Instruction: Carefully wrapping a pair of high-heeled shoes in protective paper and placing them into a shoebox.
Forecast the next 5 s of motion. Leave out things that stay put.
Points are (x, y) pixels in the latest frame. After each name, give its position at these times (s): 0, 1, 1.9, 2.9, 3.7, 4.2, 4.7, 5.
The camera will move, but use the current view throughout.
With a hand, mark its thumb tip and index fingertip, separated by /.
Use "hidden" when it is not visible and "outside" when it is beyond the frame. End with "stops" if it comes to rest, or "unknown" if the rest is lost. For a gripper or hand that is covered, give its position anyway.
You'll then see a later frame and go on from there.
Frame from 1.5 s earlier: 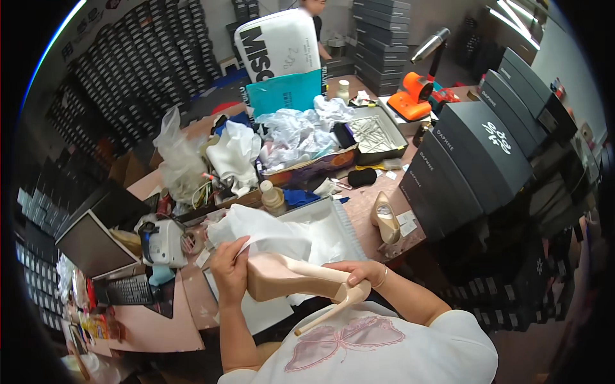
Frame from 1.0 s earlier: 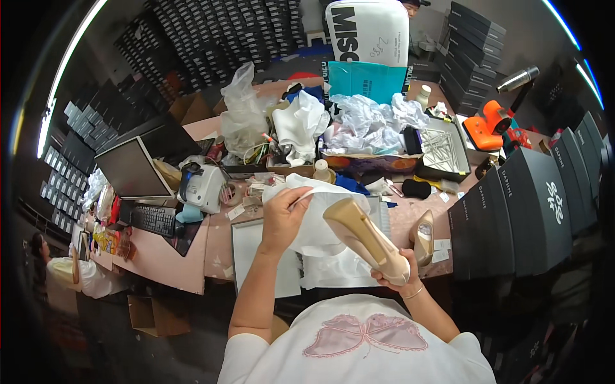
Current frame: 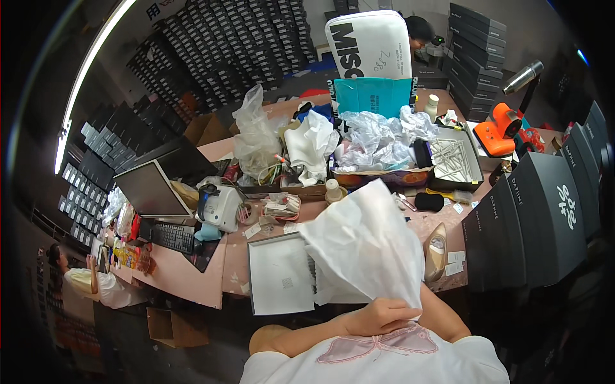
beige high-heeled shoe: (363, 223) (340, 196) hidden hidden hidden hidden hidden hidden
white paper shoe bag: (365, 245) (322, 192) (433, 274) (417, 239) (363, 256) (427, 250) (349, 271) (346, 270)
white paper shoe bag: (322, 277) (322, 277) (337, 248) (251, 258) stops
striped tissue liner: (382, 241) (382, 241) (382, 241) (310, 260) (291, 263) stops
left hand: (407, 318)/(421, 306) (342, 256)/(331, 238) (313, 226)/(308, 223) (312, 279)/(301, 277) (281, 261)/(276, 254) (354, 286)/(356, 284) (339, 312)/(334, 312) (312, 296)/(308, 292)
right hand: (364, 259)/(377, 224) (414, 255)/(425, 232) (449, 296)/(436, 283) (422, 261)/(416, 245) (375, 276)/(372, 265) (440, 263)/(429, 251) (362, 282)/(359, 272) (358, 288)/(360, 270)

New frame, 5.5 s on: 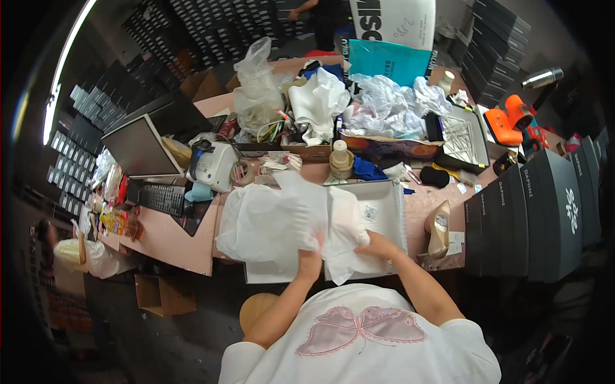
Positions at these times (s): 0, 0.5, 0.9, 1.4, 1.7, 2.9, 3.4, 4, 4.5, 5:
beige high-heeled shoe: (438, 230) (438, 230) (437, 231) (441, 226) (439, 223) (325, 269) (336, 253) hidden hidden hidden
white paper shoe bag: (248, 223) (248, 223) (248, 223) (265, 223) (249, 225) (258, 277) (256, 243) (336, 219) (327, 209) (333, 246)
striped tissue liner: (300, 213) (368, 222) (365, 224) (360, 229) stops
left hand: (324, 238)/(321, 226) (368, 243)/(363, 228) (367, 233)/(366, 224) (230, 243)/(231, 243) (223, 210)/(226, 215) (269, 305)/(260, 263) (297, 289)/(305, 264) (368, 306)/(382, 295) (323, 252)/(323, 239) (293, 260)/(295, 240)
right hand: (356, 247)/(360, 232) (422, 243)/(428, 230) (428, 255)/(438, 248) (438, 248)/(443, 238) (439, 243)/(442, 234) (384, 261)/(350, 262) (358, 247)/(329, 238) (342, 244)/(332, 221) (318, 276)/(307, 255) (398, 252)/(384, 226)

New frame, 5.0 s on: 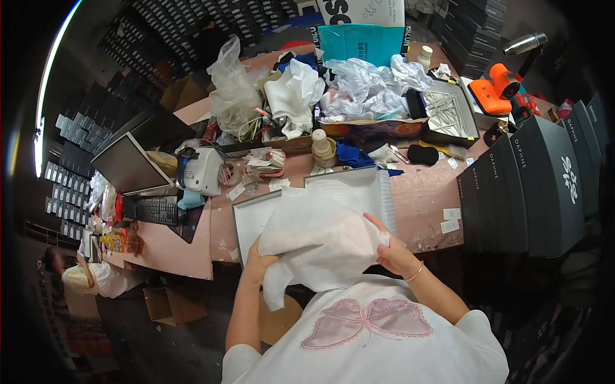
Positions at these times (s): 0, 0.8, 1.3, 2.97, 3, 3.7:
white paper shoe bag: (317, 240) (291, 217) (334, 224) (347, 210) (346, 208) (340, 208)
striped tissue liner: (367, 197) (367, 197) (367, 197) (367, 197) (367, 197) (360, 212)
gray shoebox lid: (252, 221) (252, 221) (252, 221) (252, 221) (252, 221) (252, 236)
white paper tags: (451, 220) (451, 220) (451, 220) (426, 212) (417, 211) (360, 219)
left hand: (283, 257)/(282, 237) (270, 244)/(279, 240) (295, 220)/(293, 206) (359, 234)/(348, 229) (358, 234)/(348, 228) (293, 257)/(289, 256)
right hand: (384, 239)/(368, 213) (347, 286)/(342, 285) (355, 262)/(368, 223) (424, 215)/(423, 211) (416, 215)/(414, 211) (401, 222)/(396, 222)

